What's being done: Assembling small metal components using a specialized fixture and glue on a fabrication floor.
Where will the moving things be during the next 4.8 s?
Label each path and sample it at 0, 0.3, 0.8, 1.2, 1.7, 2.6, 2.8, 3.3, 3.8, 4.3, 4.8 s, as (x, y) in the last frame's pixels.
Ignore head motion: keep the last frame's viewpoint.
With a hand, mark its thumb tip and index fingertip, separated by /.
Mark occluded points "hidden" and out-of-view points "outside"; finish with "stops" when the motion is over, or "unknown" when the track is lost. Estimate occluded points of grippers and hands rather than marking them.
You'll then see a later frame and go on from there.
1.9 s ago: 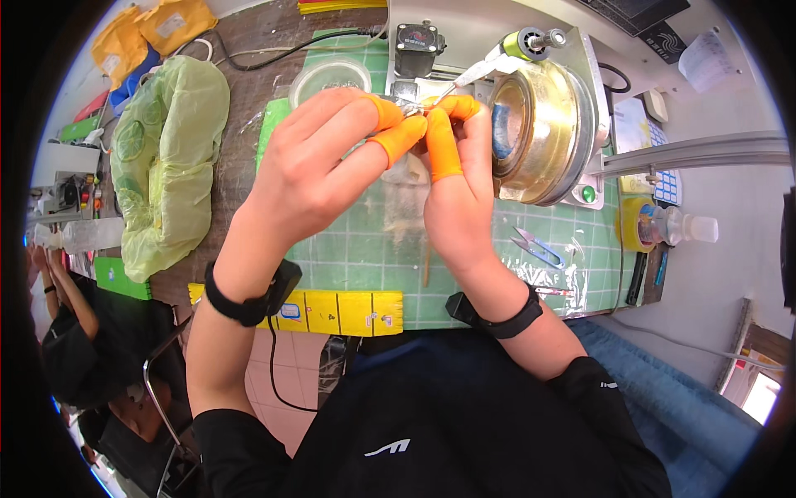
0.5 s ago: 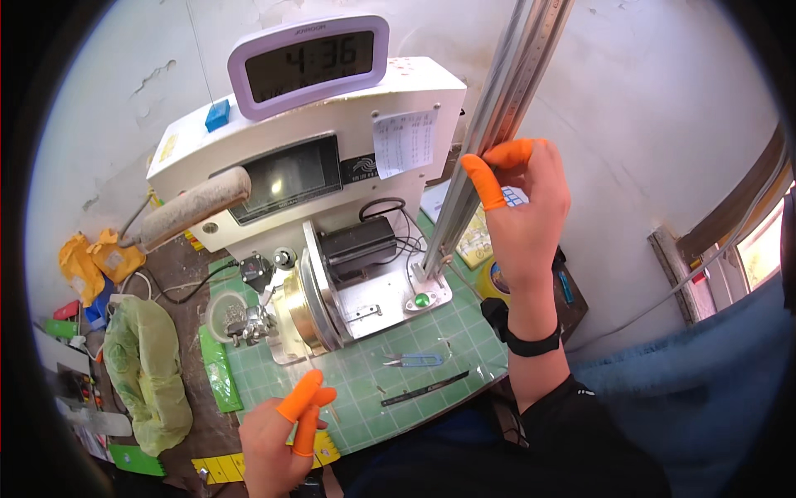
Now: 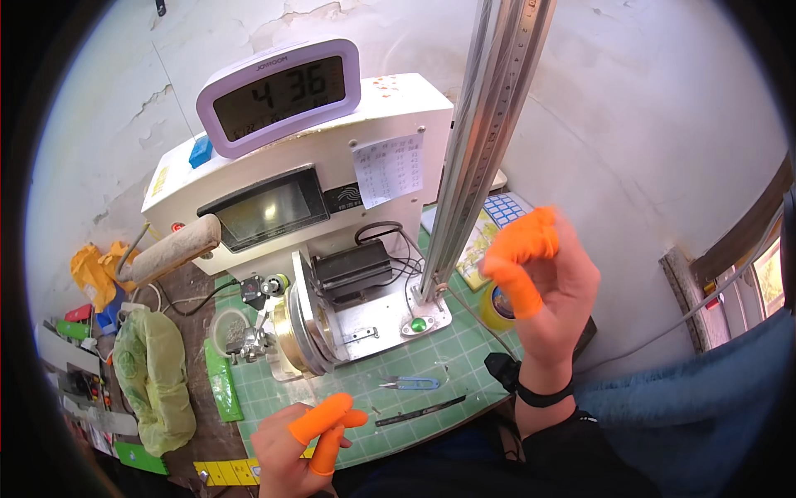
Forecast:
left hand: (335, 425)/(339, 399) (388, 446)/(379, 406) (345, 457)/(342, 441) (343, 457)/(338, 439) (344, 441)/(341, 422) (336, 438)/(332, 421) (331, 438)/(332, 423) (330, 439)/(331, 425) (335, 435)/(333, 420) (423, 411)/(407, 342) (384, 407)/(376, 373)
right hand: (477, 267)/(499, 259) (389, 427)/(394, 414) (404, 356)/(426, 333) (464, 188)/(480, 179) (468, 174)/(499, 160) (508, 222)/(499, 210) (506, 206)/(514, 196) (473, 180)/(488, 171) (507, 235)/(509, 223) (461, 349)/(482, 321) (453, 360)/(458, 290)

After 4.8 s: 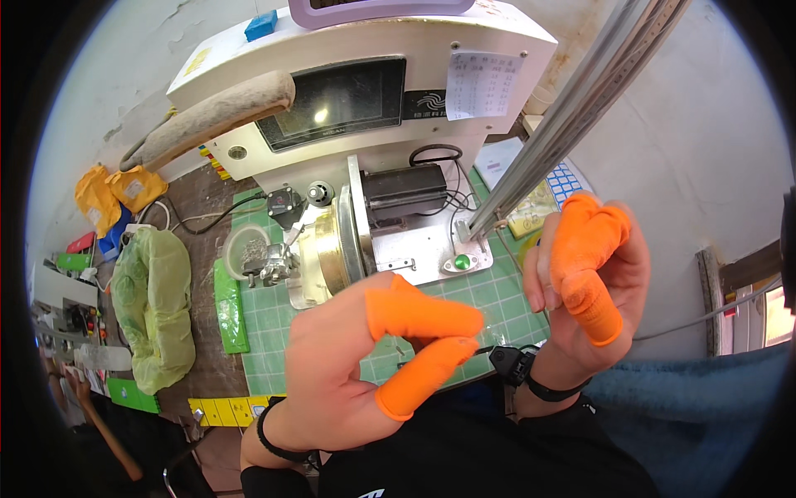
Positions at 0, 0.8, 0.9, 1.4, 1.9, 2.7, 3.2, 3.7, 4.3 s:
left hand: (461, 353)/(461, 309) (337, 329)/(327, 303) (301, 319)/(292, 293) (401, 375)/(411, 299) (350, 391)/(351, 375) (237, 294)/(231, 259) (307, 256)/(303, 226) (230, 284)/(229, 272) (247, 300)/(247, 287)
right hand: (564, 300)/(574, 222) (567, 256)/(581, 246) (580, 253)/(591, 249) (446, 392)/(453, 373) (394, 456)/(399, 436) (399, 244)/(394, 237) (380, 243)/(373, 226) (426, 238)/(438, 229) (433, 244)/(437, 235)

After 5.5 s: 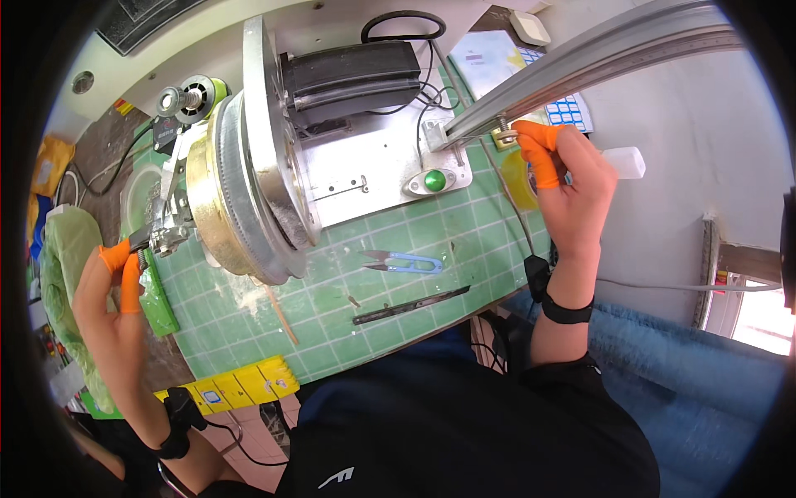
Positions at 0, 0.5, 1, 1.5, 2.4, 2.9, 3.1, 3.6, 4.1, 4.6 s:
left hand: (126, 268)/(122, 252) (130, 266)/(124, 246) (137, 257)/(129, 238) (120, 288)/(114, 270) (155, 254)/(135, 224) (170, 258)/(154, 242) (170, 261)/(160, 249) (152, 108)/(206, 39) (170, 203)/(172, 183) (245, 379)/(239, 366)
right hand: (525, 144)/(537, 142) (510, 159)/(519, 157) (447, 194)/(452, 187) (649, 250)/(647, 220) (202, 269)/(197, 225) (200, 235)/(195, 210) (196, 232)/(190, 222) (202, 190)/(198, 188) (204, 165)/(199, 162) (200, 238)/(201, 232)

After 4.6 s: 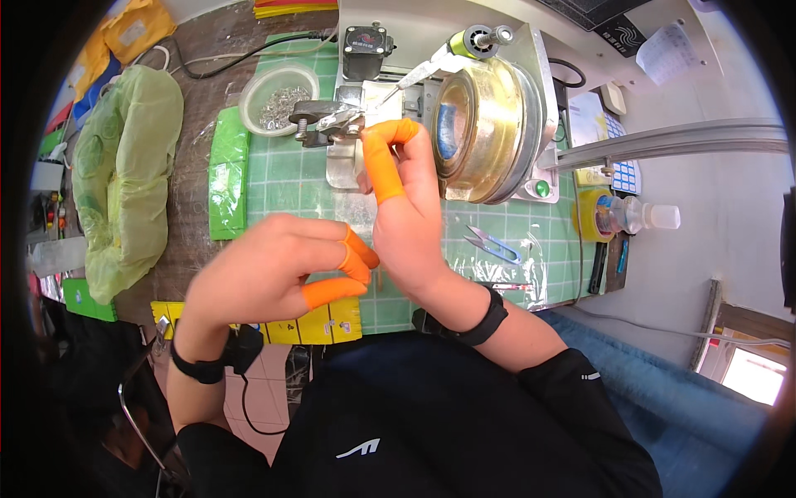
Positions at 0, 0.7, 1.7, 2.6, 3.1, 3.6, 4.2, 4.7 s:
thin wooden stick: (381, 250) (381, 250) (390, 220) (450, 217) (414, 226) (385, 233) stops
left hand: (357, 294)/(357, 277) (360, 112)/(368, 92) (361, 237)/(365, 226) (366, 241)/(369, 230) (388, 225)/(386, 217) (319, 116)/(321, 103) (272, 108)/(283, 91) (287, 91)/(302, 72)
right hand: (374, 143)/(371, 139) (389, 126)/(382, 125) (397, 231)/(386, 192) (444, 280)/(445, 246) (505, 230)/(519, 190) (593, 212)/(586, 186) (562, 222)/(549, 224) (559, 227)/(559, 215)

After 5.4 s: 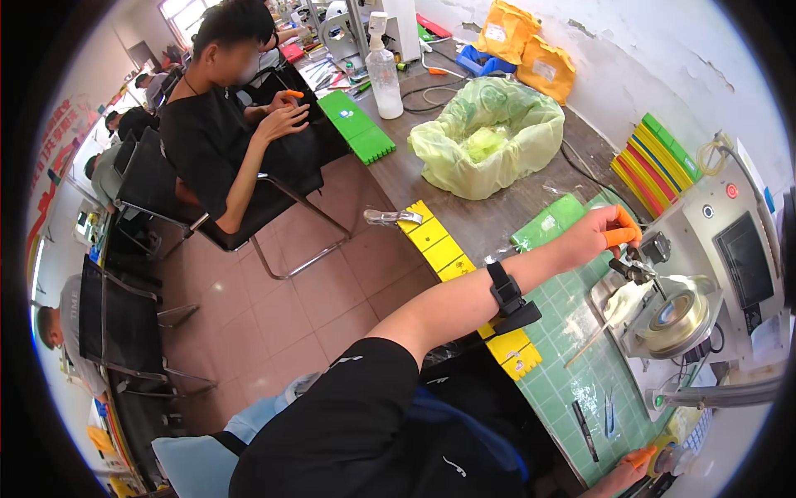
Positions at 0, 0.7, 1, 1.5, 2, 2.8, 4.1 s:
left hand: (632, 235)/(635, 236) (632, 232)/(635, 235) (629, 233)/(633, 236) (629, 234)/(634, 236) (627, 232)/(632, 235) (614, 228)/(622, 229) (601, 225)/(609, 225)
right hand: (653, 448)/(630, 453) (649, 451)/(629, 458) (647, 451)/(629, 453) (642, 447)/(623, 455) (636, 442)/(623, 448) (631, 442)/(615, 449) (604, 428)/(609, 424)

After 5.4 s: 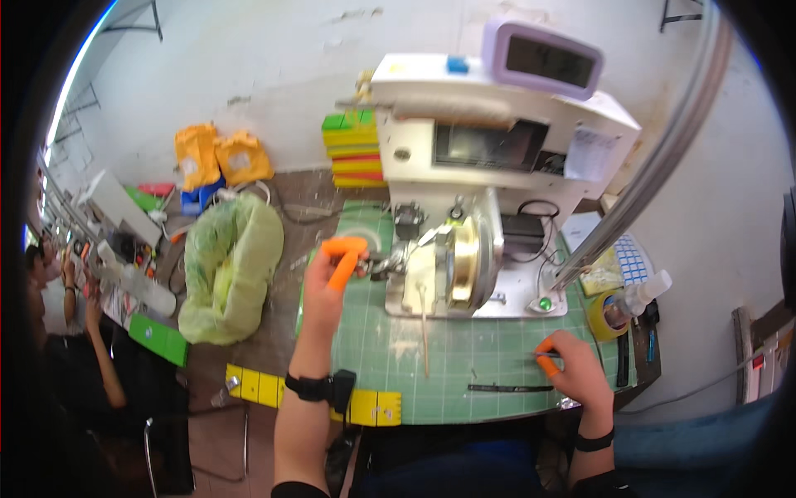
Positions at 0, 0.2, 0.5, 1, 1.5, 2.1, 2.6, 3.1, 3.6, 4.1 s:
blue thread snips: (547, 356) (562, 354) (556, 370) (437, 343) (421, 298) (416, 291) (461, 368) (496, 382) (513, 359) (522, 358)
left hand: (354, 259)/(357, 246) (374, 264)/(378, 249) (393, 274)/(392, 264) (395, 266)/(395, 264) (395, 266)/(396, 261) (395, 268)/(396, 260) (387, 256)/(389, 244) (303, 309)/(315, 292) (268, 320)/(269, 305) (378, 284)/(391, 240)
right hand: (543, 363)/(544, 353) (564, 364)/(564, 354) (559, 378)/(557, 367) (453, 329)/(411, 368) (444, 292)/(399, 299) (439, 281)/(401, 285) (474, 349)/(448, 379) (488, 383)/(484, 388) (513, 364)/(513, 344) (402, 281)/(406, 264)

